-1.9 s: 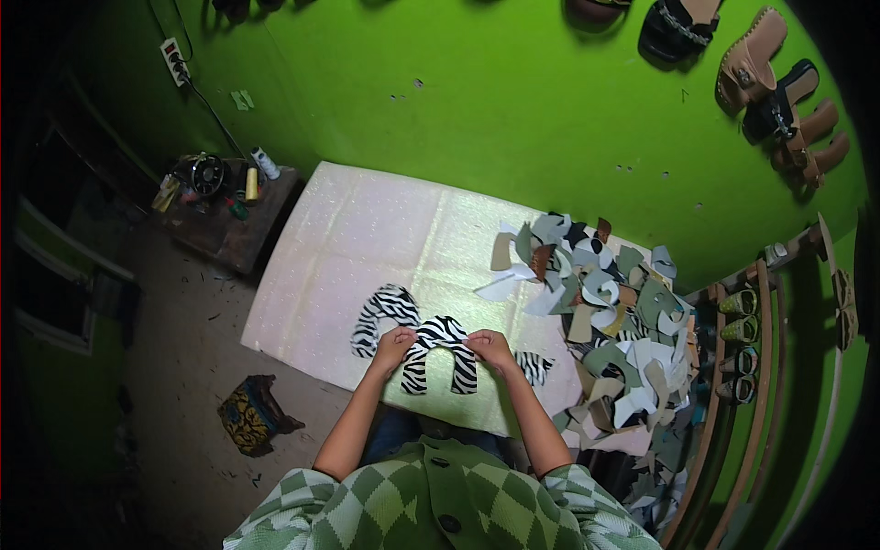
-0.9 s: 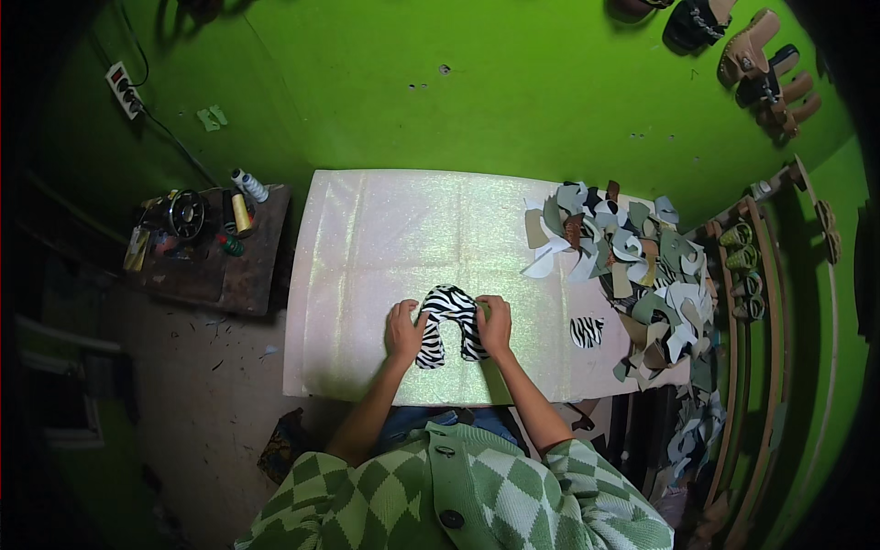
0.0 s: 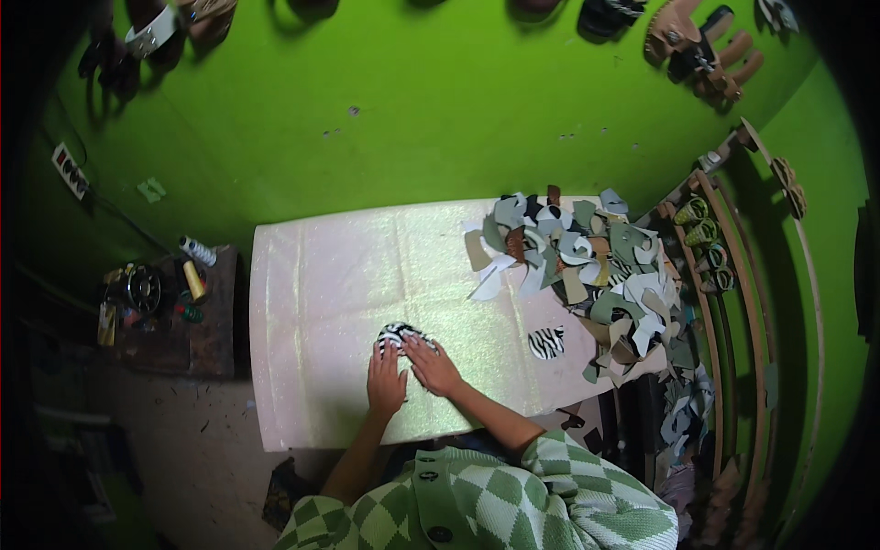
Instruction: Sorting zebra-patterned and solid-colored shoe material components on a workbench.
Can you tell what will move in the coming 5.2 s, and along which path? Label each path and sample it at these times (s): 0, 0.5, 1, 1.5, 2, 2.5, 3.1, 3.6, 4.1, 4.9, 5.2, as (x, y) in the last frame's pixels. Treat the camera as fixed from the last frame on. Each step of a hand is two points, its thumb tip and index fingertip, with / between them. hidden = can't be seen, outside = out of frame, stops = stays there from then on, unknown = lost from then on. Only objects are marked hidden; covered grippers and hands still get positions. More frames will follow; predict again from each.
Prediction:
small zebra-print piece: hidden hidden (613, 282) (613, 282) (613, 282) (613, 282) (609, 287) (620, 280) (589, 272) (596, 281) (591, 295)
left hand: (406, 371)/(394, 345) (439, 341)/(441, 330) (528, 309)/(531, 299) (538, 345)/(536, 321) (529, 348)/(528, 334) (542, 329)/(537, 319) (587, 279)/(572, 270) (581, 248)/(569, 244) (570, 277)/(564, 264) (583, 287)/(578, 281) (574, 291)/(569, 291)
right hand: (415, 366)/(405, 343) (545, 325)/(544, 307) (606, 283)/(616, 268) (611, 257)/(613, 251) (628, 259)/(633, 257) (633, 250)/(632, 241) (627, 288)/(624, 283) (653, 262)/(656, 256) (609, 286)/(606, 279) (596, 284)/(593, 280) (592, 301)/(587, 290)

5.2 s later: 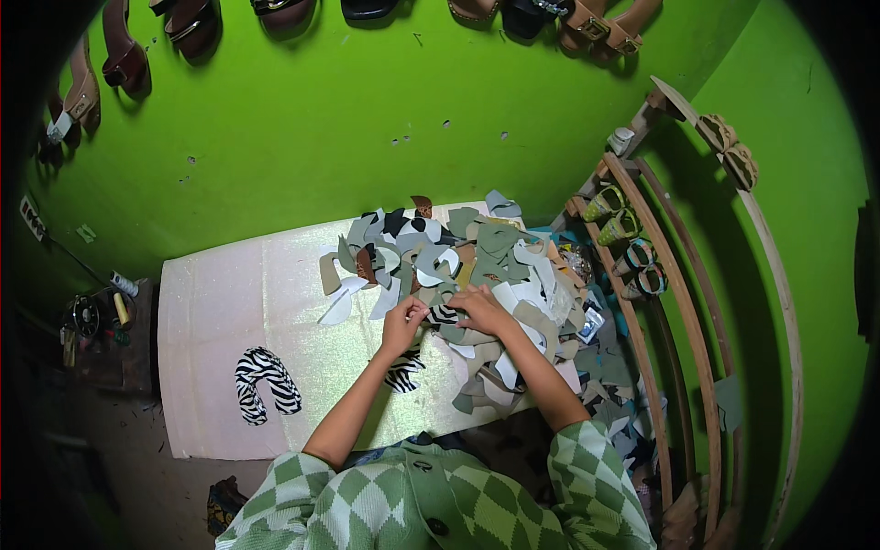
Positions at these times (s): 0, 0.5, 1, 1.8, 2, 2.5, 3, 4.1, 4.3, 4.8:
zebra-print U-shaped shoe upper: hidden hidden hidden (414, 242) (382, 318) (344, 354) (330, 367) (341, 373) stops
small zebra-print piece: (441, 315) (396, 345) (398, 359) (396, 359) (396, 359) (396, 359) (396, 359) (398, 341) (406, 336) (412, 335)
left hand: (427, 310)/(423, 311) (381, 333)/(382, 333) (382, 348)/(379, 337) (374, 281)/(408, 291) (333, 294)/(374, 304) (319, 360)/(325, 349) (319, 368)/(315, 357) (374, 363)/(372, 347) (379, 368)/(375, 357) (382, 367)/(383, 358)
right hand: (458, 321)/(450, 308) (498, 271)/(497, 259) (473, 307)/(477, 302) (473, 259)/(470, 252) (430, 317)/(425, 311) (375, 378)/(368, 374) (360, 378)/(342, 365) (416, 344)/(418, 338) (414, 352)/(420, 334) (409, 367)/(415, 359)

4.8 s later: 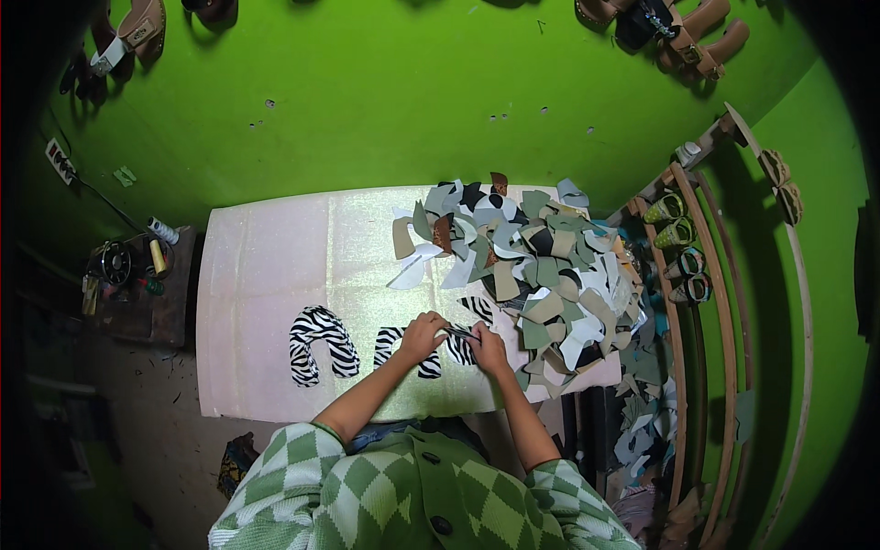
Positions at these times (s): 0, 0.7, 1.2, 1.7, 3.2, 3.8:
left hand: (444, 337)/(446, 328) (388, 328)/(381, 326) (387, 328)/(383, 327) (386, 328)/(381, 327) (386, 348)/(392, 331) (391, 353)/(395, 331)
right hand: (469, 339)/(476, 332) (422, 324)/(428, 321) (424, 324)/(431, 321) (423, 326)/(430, 322) (422, 344)/(412, 329) (435, 344)/(421, 330)

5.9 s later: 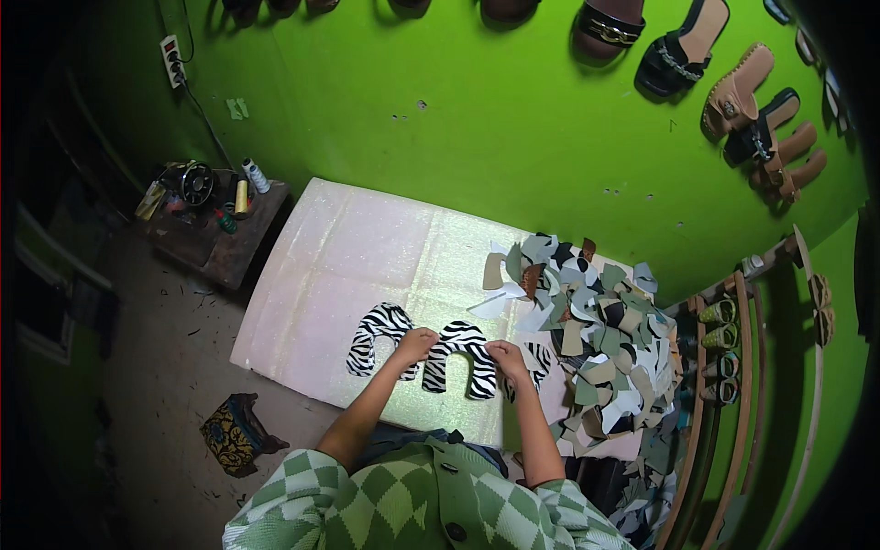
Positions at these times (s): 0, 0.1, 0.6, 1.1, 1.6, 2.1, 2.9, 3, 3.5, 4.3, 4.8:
zebra-print U-shaped shoe upper: (461, 338) (438, 333) (390, 322) stops
pale grey material piece: hidden hidden hidden hidden hidden hidden (593, 311) (612, 294) hidden hidden hidden
black material piece: hidden hidden hidden hidden hidden hidden (576, 336) (582, 333) (563, 336) (581, 348) (558, 325)
left hand: (437, 340)/(436, 340) (413, 334)/(414, 335) (366, 320)/(364, 320) (377, 341)/(376, 316) (380, 345)/(377, 320) (481, 333)/(490, 323) (551, 345)/(559, 334) (557, 345)/(564, 332) (553, 359)/(557, 340) (584, 348)/(591, 334) (596, 354)/(601, 337)
right hand: (484, 347)/(482, 348) (465, 342)/(462, 343) (416, 330)/(418, 331) (405, 346)/(406, 323) (413, 348)/(415, 325) (575, 365)/(587, 346) (602, 326)/(602, 330) (618, 315)/(616, 321) (614, 334)/(611, 324) (628, 386)/(626, 378) (611, 382)/(612, 364)

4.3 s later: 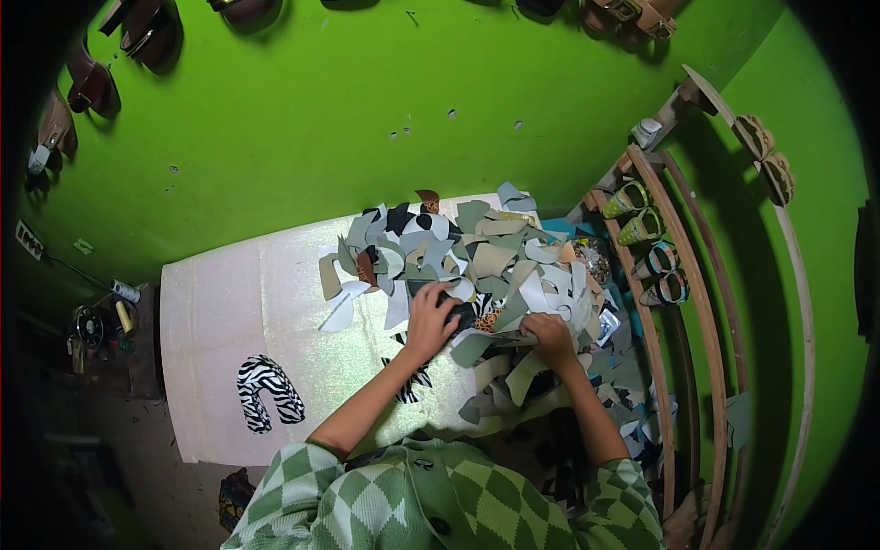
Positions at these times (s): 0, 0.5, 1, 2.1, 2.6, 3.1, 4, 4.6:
black material piece: (461, 315) (424, 300) (424, 300) hidden hidden hidden hidden hidden
leopard-print piece: (487, 320) (487, 320) (487, 320) (487, 320) (443, 302) (435, 301) (435, 301) hidden
zebra-print U-shaped shoe upper: hidden hidden (531, 362) (360, 354) (369, 351) (361, 371) hidden hidden
bunch of zebra-print shoe uppers: hidden hidden hidden hidden hidden hidden (564, 276) (549, 300)
left hand: (457, 317)/(458, 300) (484, 312)/(482, 292) (483, 313)/(478, 297) (345, 386)/(338, 376) (367, 366)/(358, 339) (353, 359)/(357, 342) (527, 317)/(525, 285) (502, 282)/(501, 270)
right hand: (535, 336)/(526, 329) (513, 337)/(504, 319) (543, 324)/(547, 308) (459, 345)/(468, 312) (461, 331)/(459, 310) (469, 348)/(475, 321) (581, 293)/(583, 281) (566, 331)/(569, 321)

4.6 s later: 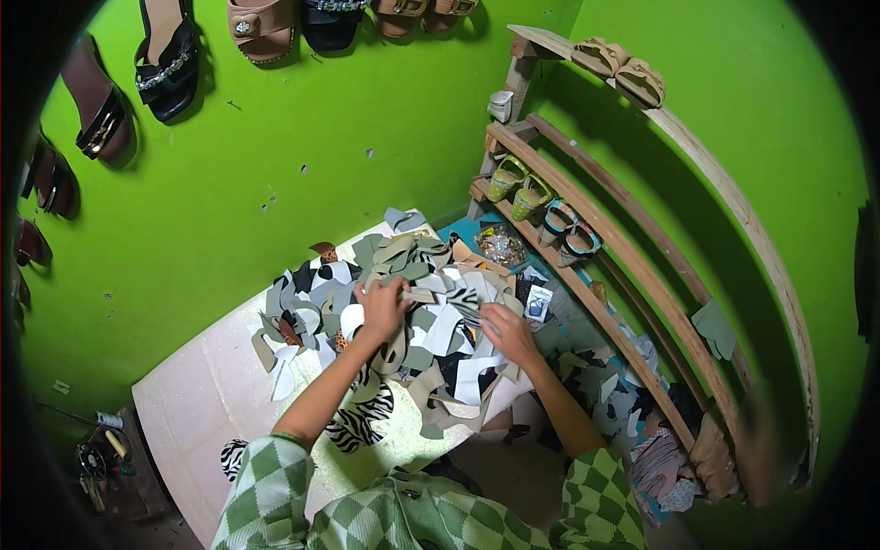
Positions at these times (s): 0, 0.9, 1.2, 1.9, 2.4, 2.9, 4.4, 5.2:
bunch of zebra-print shoe uppers: (458, 301) (419, 267) (418, 253) (418, 277) (414, 266) (390, 282) (318, 349) (315, 344)
zebra-print curved piece: hidden hidden hidden hidden hidden hidden (466, 295) (401, 264)
left hand: (410, 301)/(404, 290) (391, 281)/(383, 250) (385, 269)/(384, 254) (385, 287)/(378, 274) (399, 266)/(378, 264) (367, 288)/(365, 284) (313, 345)/(311, 354) (302, 316)/(320, 320)
right hand: (484, 323)/(484, 313) (447, 264)/(444, 259) (448, 246)/(444, 243) (441, 286)/(455, 268) (436, 247)/(426, 250) (431, 308)/(426, 280) (461, 314)/(474, 288) (423, 262)/(422, 246)

